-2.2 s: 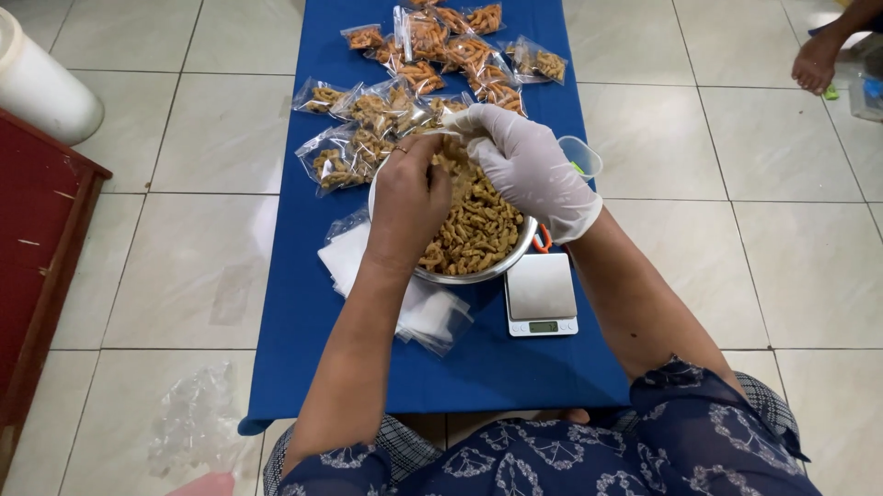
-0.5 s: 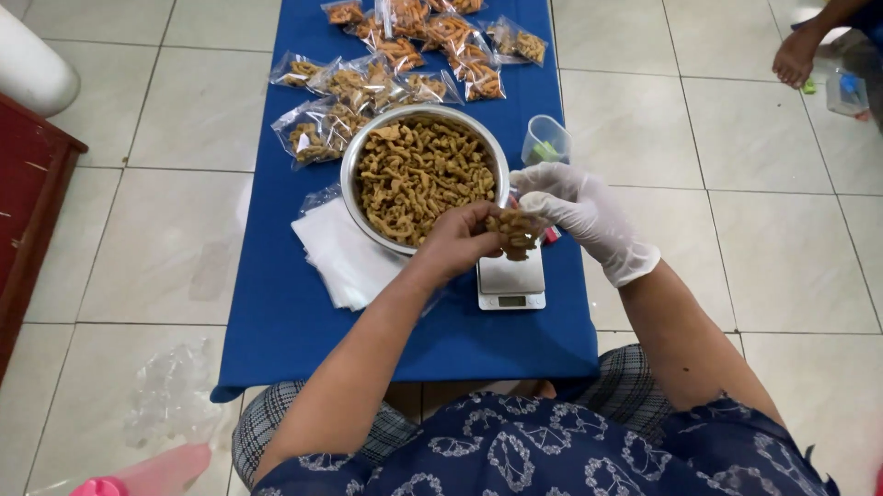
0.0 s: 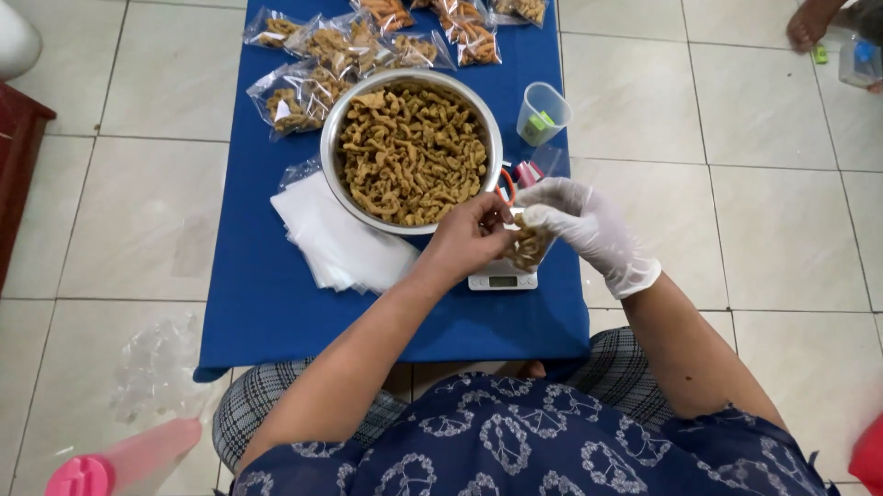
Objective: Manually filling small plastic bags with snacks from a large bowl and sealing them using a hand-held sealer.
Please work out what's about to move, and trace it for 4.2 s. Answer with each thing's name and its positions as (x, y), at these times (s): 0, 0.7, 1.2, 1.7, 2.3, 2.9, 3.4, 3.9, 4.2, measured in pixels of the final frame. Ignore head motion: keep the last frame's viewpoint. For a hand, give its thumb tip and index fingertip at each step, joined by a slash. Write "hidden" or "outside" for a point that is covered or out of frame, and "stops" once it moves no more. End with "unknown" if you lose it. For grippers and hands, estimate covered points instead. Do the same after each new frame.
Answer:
clear plastic bag of brown snacks: (528, 234) (514, 240) (510, 228) stops
left hand: (510, 236)/(510, 221) (421, 205)/(418, 181) (395, 184)/(398, 166) (379, 176)/(383, 163) (384, 179)/(389, 167) stops
right hand: (520, 215)/(520, 192) (510, 214)/(513, 205) (547, 176)/(571, 153) (558, 165)/(569, 148) (555, 164)/(559, 148) (552, 163)/(558, 147) (551, 161)/(558, 143) (552, 162)/(556, 148) (555, 161)/(557, 153)

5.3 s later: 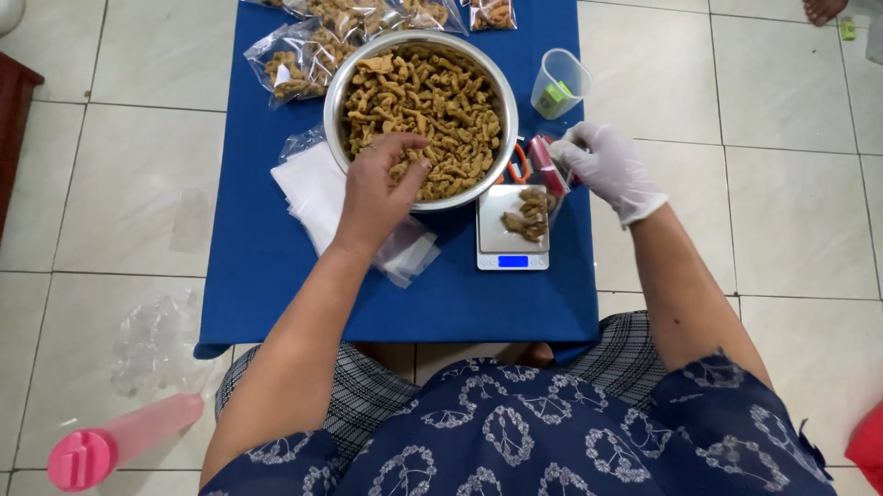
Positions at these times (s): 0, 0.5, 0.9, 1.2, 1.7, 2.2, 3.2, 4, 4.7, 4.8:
clear plastic bag of brown snacks: (534, 204) (470, 145) (390, 102) (407, 105) (435, 113) (422, 114) (407, 132) (404, 148) (403, 156) (404, 158)
left hand: (422, 160)/(428, 146) (495, 204)/(483, 119) (410, 148)/(403, 110) (425, 154)/(414, 115) (423, 163)/(420, 124) (425, 169)/(432, 128) (375, 94)/(392, 79) (369, 99)/(378, 83) (394, 98)/(391, 91) (391, 102)/(392, 93)
right hand: (556, 149)/(558, 154) (482, 104)/(501, 108) (473, 111)/(480, 108) (474, 143)/(484, 130) (498, 40)/(498, 54) (458, 72)/(450, 26) (451, 78)/(453, 80) (432, 92)/(416, 82) (438, 103)/(405, 98) (438, 105)/(405, 103)

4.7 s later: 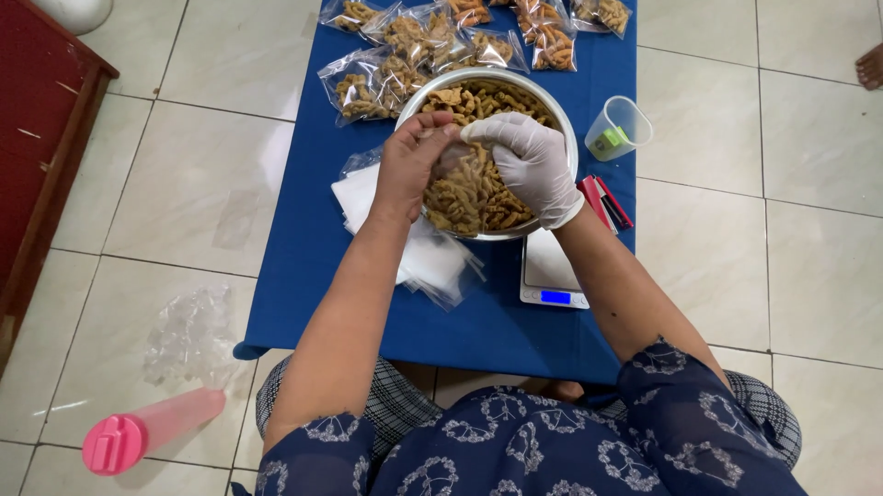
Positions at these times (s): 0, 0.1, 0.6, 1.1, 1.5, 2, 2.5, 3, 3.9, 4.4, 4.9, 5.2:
clear plastic bag of brown snacks: (459, 182) (460, 184) (464, 187) (466, 191) (467, 187) (473, 183) (475, 184) (479, 180) (497, 206) (496, 205) (514, 209) (523, 209)
red stapler: (604, 204) (604, 204) (604, 204) (604, 204) (604, 204) (604, 204) (604, 204) (604, 204) (604, 204) (598, 188) (624, 166) (590, 157)
left hand: (452, 126)/(449, 118) (449, 129)/(450, 120) (455, 135)/(458, 129) (446, 141)/(456, 136) (443, 144)/(459, 136) (451, 155)/(463, 144) (464, 148)/(468, 145) (465, 149)/(473, 140) (490, 164)/(500, 172) (491, 165)/(503, 172) (506, 180)/(508, 183) (519, 189)/(518, 184)
right hand: (496, 136)/(468, 128) (496, 137)/(467, 132) (472, 142)/(474, 122) (485, 140)/(483, 133) (493, 150)/(486, 138) (503, 143)/(487, 134) (502, 141)/(477, 137) (528, 141)/(523, 93) (521, 181)/(522, 179) (572, 206)/(601, 176) (658, 122)/(607, 124) (623, 112)/(585, 107)

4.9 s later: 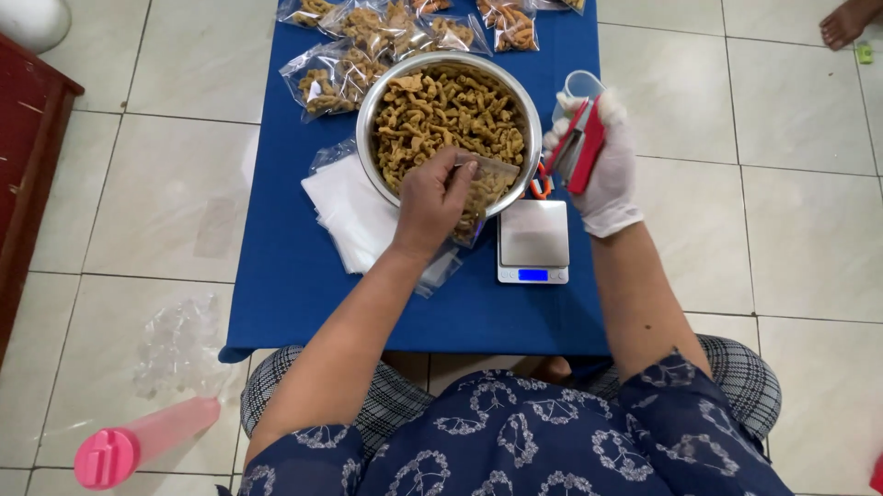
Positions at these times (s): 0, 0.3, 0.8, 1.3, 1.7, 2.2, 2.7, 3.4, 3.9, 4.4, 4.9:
clear plastic bag of brown snacks: (481, 196) (490, 195) (499, 195) (497, 197) (498, 203) (502, 195) (482, 167) (470, 151) (426, 17) (430, 36) (430, 36)
red stapler: (577, 143) (537, 135) (526, 140) (530, 127) (510, 135) (520, 136) (587, 122) (574, 183) stops
left hand: (471, 167)/(474, 170) (483, 175)/(482, 170) (495, 182)/(495, 174) (477, 178)/(479, 170) (484, 179)/(484, 172) (507, 220)/(489, 169) (475, 183)/(471, 165) (442, 163)/(453, 142) (360, 143)/(361, 141) (436, 277)/(417, 253) (444, 271)/(430, 226)
right hand: (617, 96)/(568, 103) (578, 89)/(542, 87) (550, 85)/(527, 68) (565, 81)/(539, 55) (533, 90)/(518, 54) (547, 76)/(510, 71) (566, 129)/(574, 138) (504, 102)/(500, 79) outside (502, 54)/(489, 38) (552, 155)/(538, 138)

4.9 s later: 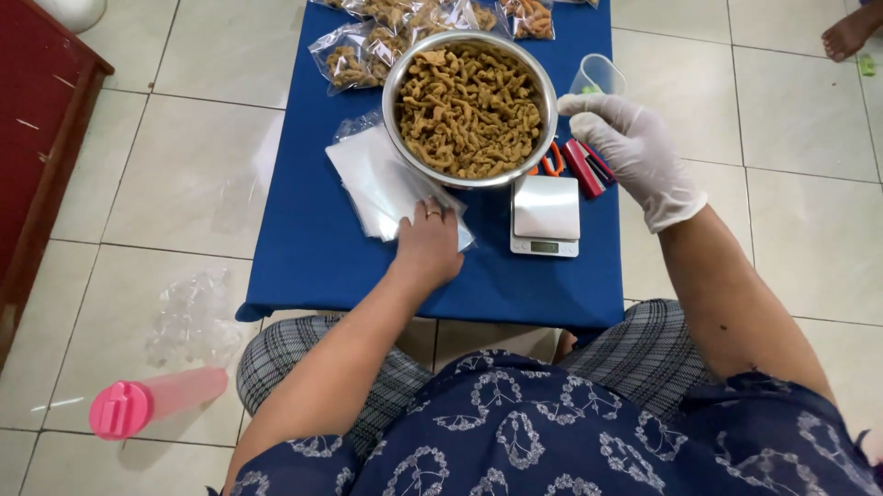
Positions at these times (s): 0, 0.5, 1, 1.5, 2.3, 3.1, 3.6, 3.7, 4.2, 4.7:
small clear plastic bag: (435, 220) (442, 233) (454, 223) (476, 206) (538, 173) (550, 157) (547, 170) (545, 172) (565, 158) (558, 162)
left hand: (457, 251)/(444, 205) (428, 221)/(426, 225) (459, 207)/(446, 217) (494, 172)/(492, 172) (541, 130)/(551, 124) (556, 104)/(562, 104) (560, 117)/(570, 104) (557, 115)/(574, 98) (567, 119)/(582, 116) (563, 125)/(599, 120)
right hand: (575, 124)/(561, 110) (562, 127)/(552, 114) (506, 197)/(501, 164) (516, 179)/(514, 174) (558, 147)/(582, 72) (569, 128)/(603, 74) (566, 131)/(583, 124) (570, 135)/(581, 133) (580, 119)/(593, 129) (580, 128)/(588, 133)

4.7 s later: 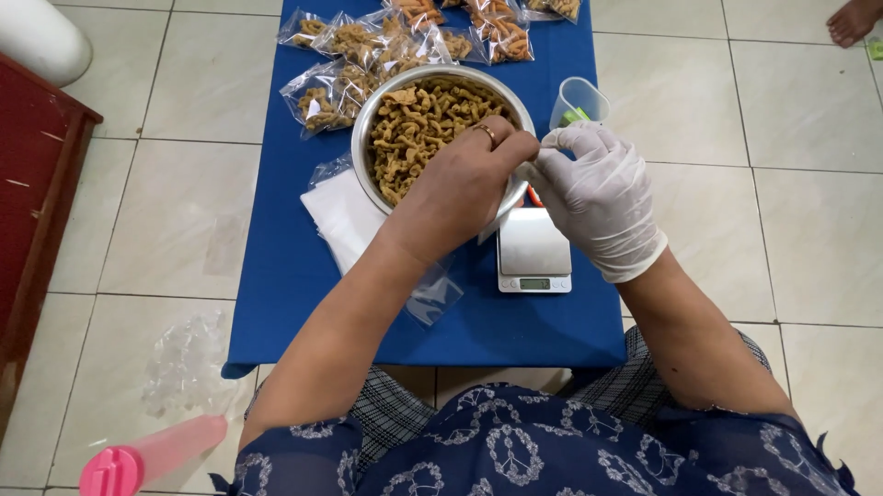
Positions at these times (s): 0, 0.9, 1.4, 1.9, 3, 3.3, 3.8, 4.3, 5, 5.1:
small clear plastic bag: (510, 193) (505, 139) (425, 110) (381, 99) (432, 100) (461, 107) (462, 105) (460, 108) (470, 120) (468, 122)
handful of brown snack sticks: hidden hidden hidden (446, 159) (501, 128) (479, 89) (460, 89) (447, 95) (470, 110) (466, 122)
left hand: (511, 158)/(543, 151) (467, 144)/(487, 120) (390, 108)/(411, 66) (344, 96)/(361, 56) (399, 101)/(403, 81) (434, 110)/(442, 100) (439, 115)/(449, 81) (450, 111)/(442, 74) (448, 125)/(469, 96) (455, 122)/(459, 93)
right hand: (529, 158)/(537, 162) (508, 166)/(548, 88) (450, 163)/(450, 141) (442, 161)/(448, 159) (501, 120)/(491, 114) (490, 73)/(480, 61) (468, 85)/(452, 69) (462, 84)/(447, 77) (501, 127)/(481, 132) (488, 113)/(462, 116)

